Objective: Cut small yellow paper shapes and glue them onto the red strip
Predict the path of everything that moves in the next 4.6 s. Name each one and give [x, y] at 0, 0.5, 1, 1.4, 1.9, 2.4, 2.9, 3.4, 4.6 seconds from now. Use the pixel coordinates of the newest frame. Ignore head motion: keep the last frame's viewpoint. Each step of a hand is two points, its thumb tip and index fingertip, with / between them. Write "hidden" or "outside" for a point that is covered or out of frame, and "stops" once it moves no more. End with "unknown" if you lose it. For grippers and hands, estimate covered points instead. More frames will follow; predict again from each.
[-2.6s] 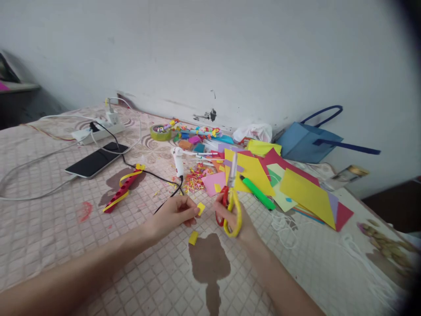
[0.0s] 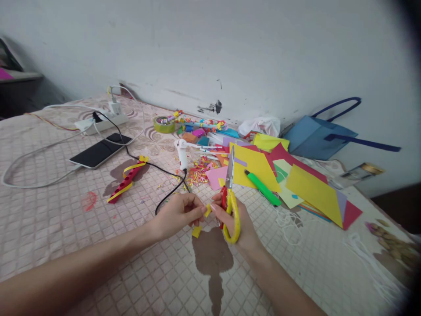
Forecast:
scissors with red and yellow handles: [229, 195] [231, 194] [225, 196] [227, 194] [231, 193] [232, 193] [236, 193] stops
small yellow paper piece: [207, 211] [207, 212] [205, 219] [206, 212] [206, 210] [207, 209] [210, 205] [212, 201] [208, 205]
left hand: [210, 207]/[204, 216] [209, 206]/[205, 209] [209, 210]/[206, 215] [210, 211]/[203, 219] [209, 206]/[202, 214] [205, 199]/[198, 207] [216, 202]/[209, 208] [214, 200]/[207, 206] [214, 213]/[207, 219]
right hand: [212, 204]/[215, 201] [212, 205]/[215, 200] [209, 210]/[209, 205] [212, 204]/[213, 202] [211, 205]/[216, 200] [212, 204]/[217, 199] [217, 201]/[220, 196] [219, 198]/[222, 196] [216, 202]/[220, 197]

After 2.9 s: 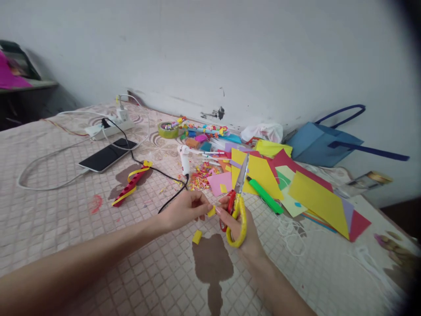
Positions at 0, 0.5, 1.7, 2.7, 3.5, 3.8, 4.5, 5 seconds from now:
scissors with red and yellow handles: [237, 200] [238, 199] [235, 200] hidden [216, 216] stops
small yellow paper piece: [211, 212] [213, 207] [209, 211] [200, 188] [195, 181] stops
left hand: [217, 208]/[210, 214] [215, 206]/[208, 212] [215, 219]/[207, 225] [202, 189]/[197, 193] [197, 181]/[192, 186] stops

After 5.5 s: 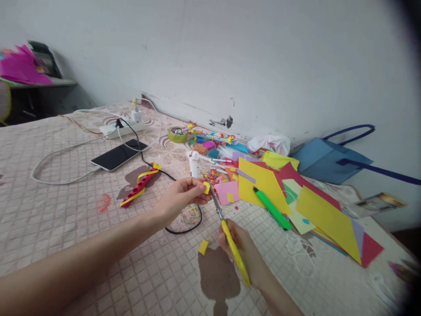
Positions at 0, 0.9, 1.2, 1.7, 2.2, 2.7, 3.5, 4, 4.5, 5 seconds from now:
scissors with red and yellow handles: [224, 226] [224, 225] [226, 225] [226, 226] [226, 226] [226, 225] [239, 216] [236, 214] [241, 215] [240, 214]
small yellow paper piece: [207, 188] [206, 187] [206, 188] [205, 188] [205, 189] [205, 189] [211, 209] [216, 237] [221, 227] [218, 231]
left hand: [209, 186]/[203, 190] [207, 186]/[201, 188] [208, 187]/[202, 188] [206, 185]/[202, 190] [205, 186]/[201, 189] [205, 186]/[201, 189] [214, 207]/[209, 210] [223, 233]/[215, 235] [222, 229]/[220, 230] [221, 231]/[220, 219]
right hand: [214, 233]/[222, 241] [214, 232]/[223, 241] [218, 230]/[223, 241] [217, 232]/[223, 240] [218, 232]/[222, 238] [216, 233]/[223, 240] [224, 224]/[228, 230] [221, 232]/[224, 224] [224, 225]/[225, 224] [222, 228]/[226, 223]

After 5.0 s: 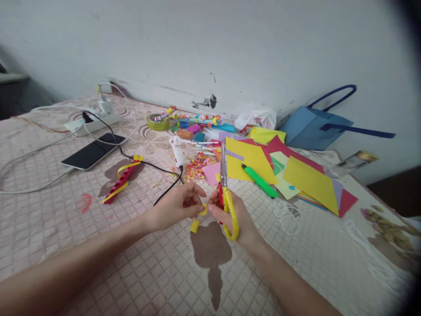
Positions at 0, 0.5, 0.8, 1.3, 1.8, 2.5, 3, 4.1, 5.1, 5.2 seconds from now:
scissors with red and yellow handles: [224, 190] [229, 187] [217, 199] [210, 206] stops
small yellow paper piece: [204, 210] [200, 192] [188, 171] [185, 169] stops
left hand: [206, 209]/[206, 199] [203, 191]/[198, 198] [189, 172]/[186, 178] [185, 169]/[184, 175] [187, 170]/[184, 176] [187, 169]/[184, 175] [185, 169]/[185, 174] [183, 167]/[183, 173] stops
right hand: [208, 206]/[212, 202] [212, 198]/[216, 200] [207, 205]/[214, 213] [201, 212]/[212, 219] stops

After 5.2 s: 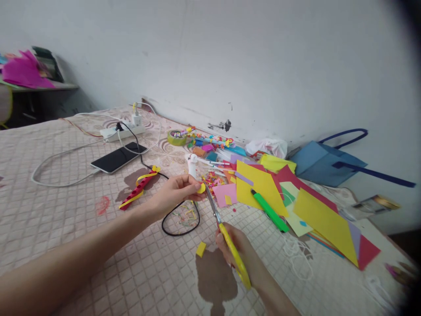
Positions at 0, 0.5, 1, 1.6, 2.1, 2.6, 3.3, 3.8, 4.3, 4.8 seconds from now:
scissors with red and yellow handles: [222, 228] [223, 228] [229, 220] [222, 228] [222, 229] [221, 228] [239, 214] [238, 214] [238, 216] [224, 228]
small yellow paper piece: [202, 189] [202, 188] [211, 204] [204, 191] [204, 190] [204, 190] [214, 219] [216, 230] [212, 210] [205, 190]
left hand: [203, 186]/[198, 189] [203, 186]/[198, 190] [213, 204]/[208, 206] [207, 192]/[202, 196] [205, 193]/[202, 196] [205, 193]/[201, 196] [217, 221]/[213, 221] [218, 228]/[217, 225] [216, 212]/[209, 215] [208, 192]/[202, 195]
right hand: [213, 233]/[218, 244] [213, 232]/[219, 245] [222, 224]/[221, 235] [212, 235]/[221, 244] [212, 235]/[220, 244] [212, 235]/[221, 244] [221, 226]/[227, 228] [222, 228]/[225, 225] [225, 221]/[228, 229] [214, 232]/[222, 242]

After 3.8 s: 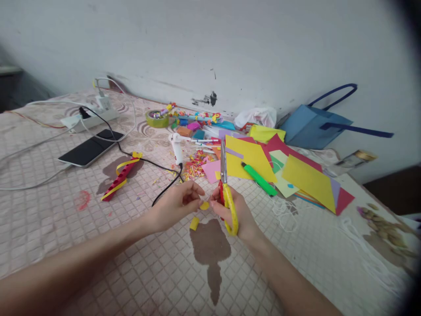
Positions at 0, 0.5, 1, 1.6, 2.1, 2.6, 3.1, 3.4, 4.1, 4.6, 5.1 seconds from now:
scissors with red and yellow handles: [225, 187] [225, 189] [212, 202] stops
small yellow paper piece: [205, 205] [198, 187] [187, 168] [185, 167] [186, 167] [186, 168] [186, 167] [186, 167] [185, 165] stops
left hand: [206, 203]/[205, 200] [201, 188]/[196, 192] [189, 169]/[184, 174] [189, 169]/[184, 173] [189, 169]/[184, 173] [187, 168]/[183, 173] stops
right hand: [210, 202]/[214, 199] [212, 196]/[216, 202] [203, 207]/[212, 214] [203, 208]/[212, 214] stops

